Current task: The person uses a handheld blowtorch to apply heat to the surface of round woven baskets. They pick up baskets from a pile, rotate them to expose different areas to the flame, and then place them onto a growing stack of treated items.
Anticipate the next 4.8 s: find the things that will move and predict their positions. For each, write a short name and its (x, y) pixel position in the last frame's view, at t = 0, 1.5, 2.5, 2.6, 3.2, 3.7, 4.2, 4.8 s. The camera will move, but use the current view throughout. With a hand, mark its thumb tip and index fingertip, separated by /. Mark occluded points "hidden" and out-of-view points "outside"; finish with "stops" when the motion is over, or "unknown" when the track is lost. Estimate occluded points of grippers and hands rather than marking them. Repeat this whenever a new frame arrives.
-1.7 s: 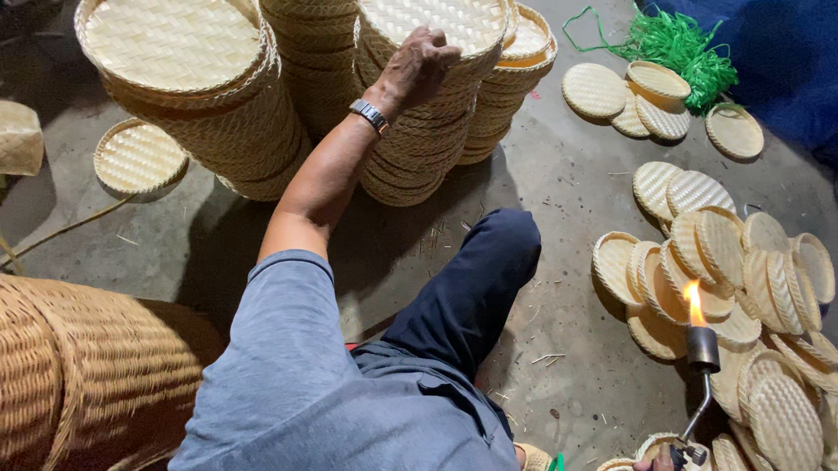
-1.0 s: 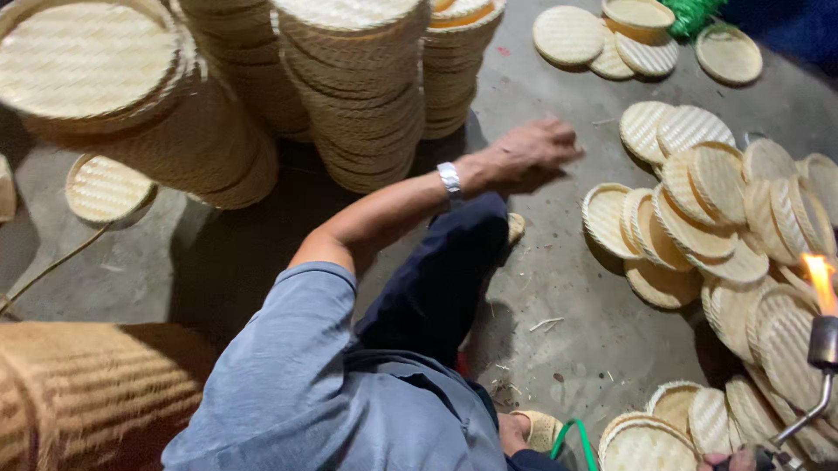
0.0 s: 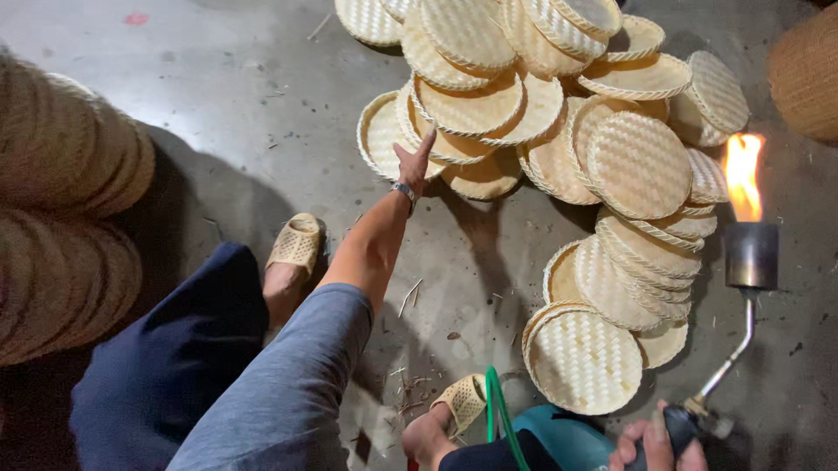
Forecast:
gas blowtorch with green hose: (728, 364) (706, 365) (678, 377) (676, 371) (664, 364) (655, 357) (656, 361) (659, 373)
round woven basket: (469, 99) (437, 292) (446, 281) (446, 281) (466, 297) (487, 322) (503, 361) (503, 361)
round woven basket: (439, 133) (415, 244) (416, 237) (416, 237) (439, 250) (460, 275) (470, 287) hidden
round woven basket: hidden (472, 247) (472, 247) (472, 247) (447, 238) (443, 239) (460, 267) (487, 283)
left hand: (433, 133)/(396, 141) (387, 300)/(374, 285) (366, 264)/(393, 276) (373, 265)/(394, 278) (405, 278)/(406, 281) (421, 267)/(421, 264) (448, 285)/(435, 257) (447, 306)/(453, 297)
right hand: (653, 429)/(656, 407) (639, 422)/(635, 420) (616, 431)/(614, 430) (612, 428)/(612, 427) (606, 421)/(605, 427) (600, 419)/(597, 427) (604, 425)/(602, 431) (606, 431)/(607, 436)

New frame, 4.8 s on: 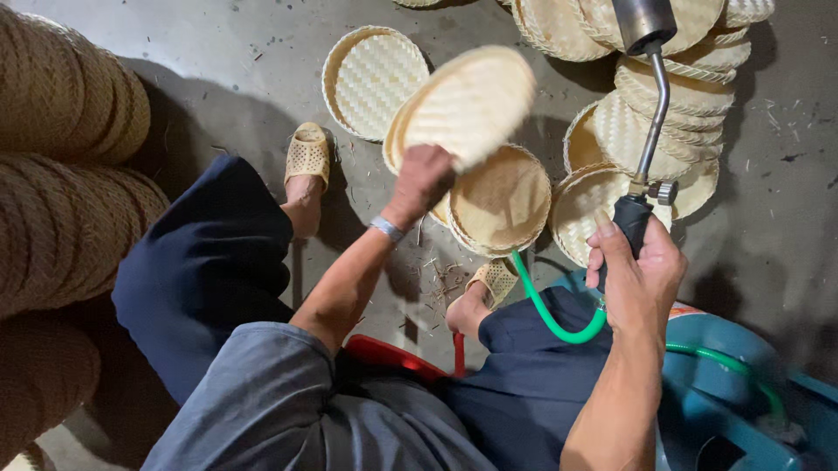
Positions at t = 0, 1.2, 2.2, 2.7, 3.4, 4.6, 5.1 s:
gas blowtorch with green hose: (649, 147) (649, 141) (679, 162) (674, 163) (726, 172) (740, 180) (748, 201)
round woven basket: (373, 82) (372, 77) (487, 190) (486, 182) (382, 115) (382, 115) hidden
round woven basket: (467, 110) (464, 153) (478, 123) (486, 110) hidden hidden hidden
round woven basket: (602, 216) (602, 216) (602, 216) (602, 216) (602, 216) (541, 184) (408, 120)
left hand: (450, 177)/(453, 164) (356, 117)/(350, 121) (440, 187)/(405, 173) (429, 182)/(417, 178) (511, 177)/(510, 145) (474, 186)/(466, 185) (371, 147)/(353, 135)
right hand: (602, 219)/(605, 227) (597, 214)/(598, 224) (618, 234)/(621, 238) (614, 233)/(614, 238) (644, 231)/(644, 236) (649, 249)/(658, 243) (652, 263)/(657, 269)

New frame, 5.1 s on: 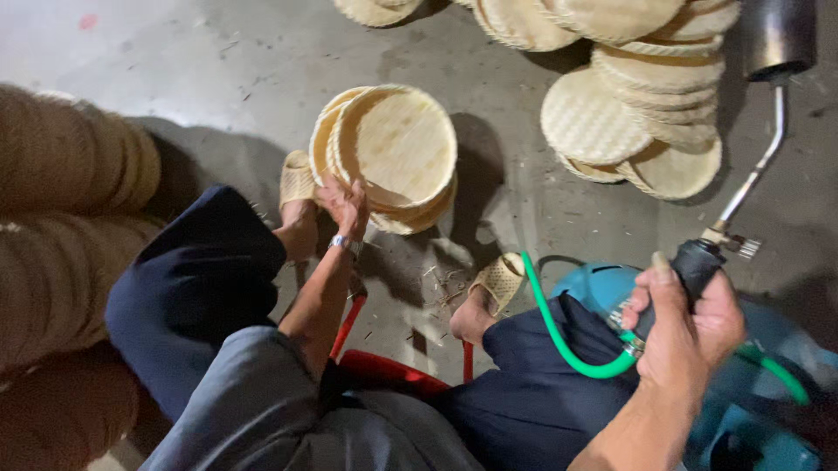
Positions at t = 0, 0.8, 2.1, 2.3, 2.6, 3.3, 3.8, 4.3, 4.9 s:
gas blowtorch with green hose: (749, 186) (789, 161) (781, 170) (773, 182) (773, 198) (763, 180) (733, 159) (725, 147) (718, 157)
round woven basket: hidden outside outside outside outside (514, 7) (505, 51) (484, 76) (506, 38)
round woven basket: (395, 147) (418, 96) hidden hidden hidden hidden hidden hidden hidden
round woven basket: outside outside outside outside outside outside outside (516, 10) outside
round woven basket: hidden hidden hidden hidden hidden outside (460, 46) (438, 78) (407, 36)
left hand: (367, 176)/(349, 167) (551, 40)/(541, 56) (443, 181)/(427, 134) (474, 71)/(453, 53) (495, 10)/(483, 17) (502, 6)/(497, 6) (510, 35)/(459, 38) (480, 59)/(431, 39) outside
right hand: (657, 262)/(664, 268) (688, 240)/(706, 216) (683, 258)/(692, 241) (681, 269)/(696, 241) (685, 271)/(666, 264) (694, 262)/(680, 246) (658, 242)/(674, 216) (652, 226)/(666, 205) (644, 232)/(646, 238)

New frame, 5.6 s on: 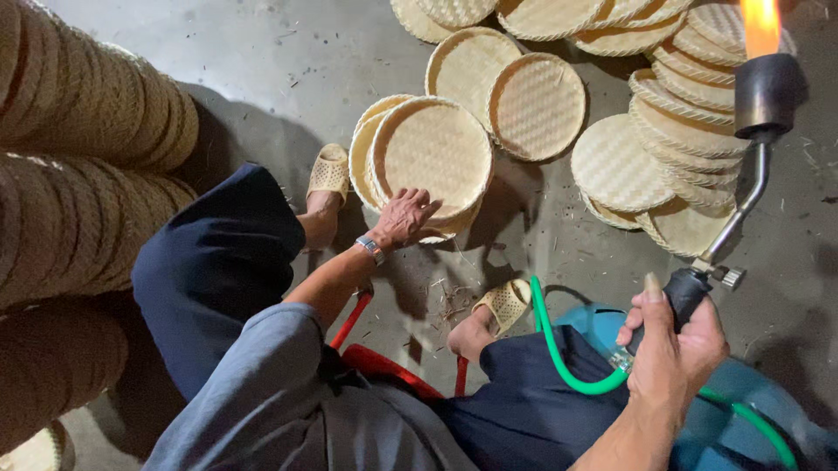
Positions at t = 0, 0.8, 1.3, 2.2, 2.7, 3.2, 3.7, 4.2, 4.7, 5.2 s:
gas blowtorch with green hose: (731, 228) (774, 229) (776, 256) (758, 187) (755, 248) (556, 307) (502, 327) (470, 323) (517, 304) (533, 302)
round woven basket: (537, 107) (523, 82) (475, 67) (531, 55) (414, 201) (367, 199) (303, 158) (300, 174) (313, 176) (318, 185)
round woven basket: (432, 157) (416, 149) (416, 149) (416, 149) hidden hidden hidden hidden hidden hidden
round woven basket: (469, 71) (469, 71) (447, 16) (471, 45) (369, 182) (299, 382) stops
left hand: (437, 220)/(440, 197) (490, 89)/(478, 75) (432, 69)/(422, 64) (492, 81)/(480, 86) (383, 195)/(368, 188) (347, 169)/(337, 148) (292, 124)/(281, 98) (297, 134)/(285, 107) (307, 138)/(296, 113) (312, 148)/(302, 122)
right hand: (651, 284)/(655, 292) (688, 296)/(690, 289) (697, 316)/(688, 324) (672, 253)/(671, 261) (668, 299)/(672, 306) (552, 360)/(555, 374) (507, 390)/(509, 388) (476, 382)/(490, 381) (513, 378)/(518, 375) (528, 371)/(530, 367)

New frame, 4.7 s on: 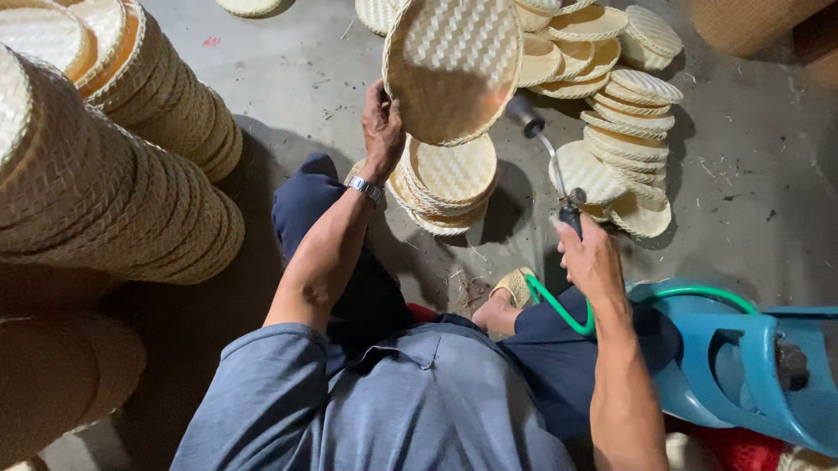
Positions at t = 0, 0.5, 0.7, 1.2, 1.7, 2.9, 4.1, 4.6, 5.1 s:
gas blowtorch with green hose: (558, 173) (568, 168) (568, 169) (574, 157) (552, 136) (652, 144) (512, 212) (530, 192) (516, 199)
round woven basket: (453, 65) (454, 74) (454, 81) (460, 100) (462, 108) (524, 147) (440, 64) (438, 63) (437, 55)
left hand: (396, 98)/(392, 79) (395, 107)/(394, 87) (395, 113)/(396, 89) (401, 130)/(408, 95) (404, 125)/(411, 101) (444, 153)/(441, 118) (403, 111)/(405, 104) (398, 107)/(399, 100) (394, 92)/(390, 84)
right hand: (561, 226)/(561, 235) (571, 218)/(569, 226) (573, 216)/(569, 225) (571, 200)/(570, 213) (553, 191)/(551, 199) (581, 194)/(596, 194) (531, 251)/(537, 253) (541, 229)/(551, 235) (537, 239)/(541, 254)

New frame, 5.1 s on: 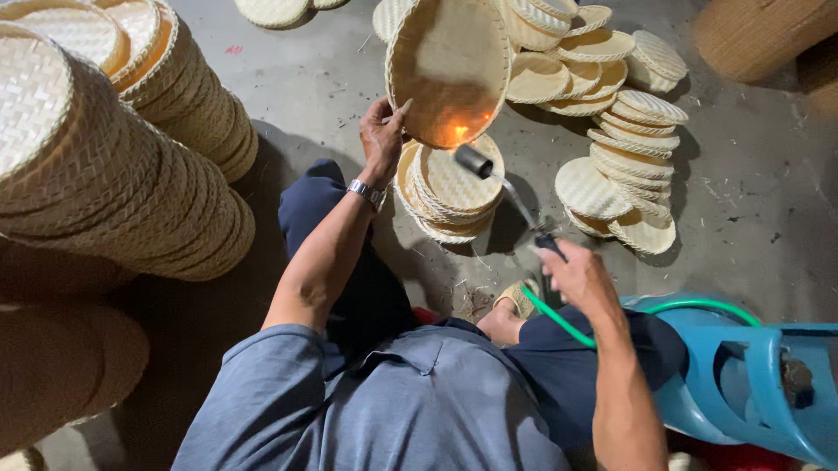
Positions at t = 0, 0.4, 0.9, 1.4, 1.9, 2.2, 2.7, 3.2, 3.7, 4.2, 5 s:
gas blowtorch with green hose: (522, 209) (556, 192) (560, 188) (569, 183) (577, 173) (570, 182) (579, 209) (552, 213) (549, 199) (545, 195) (575, 170)
round woven basket: (449, 69) (450, 71) (455, 90) (461, 104) (467, 119) (458, 120) (448, 116) (449, 149) (448, 161) (445, 132) (458, 129)
left hand: (407, 103)/(403, 95) (405, 105)/(401, 95) (405, 98)/(395, 94) (402, 94)/(399, 89) (417, 96)/(416, 91) (424, 86)/(428, 80) (447, 85)/(472, 68) (449, 124)/(450, 111) (424, 131)/(429, 136) (417, 123)/(429, 122) (403, 116)/(417, 115)
right hand: (541, 249)/(546, 264) (559, 235)/(559, 243) (563, 230)/(562, 241) (569, 226)/(567, 238) (573, 224)/(567, 239) (576, 244)/(569, 251) (590, 261)/(585, 276) (567, 257)/(563, 273) (553, 238)/(552, 255) (550, 236)/(549, 254) (582, 216)/(578, 236)

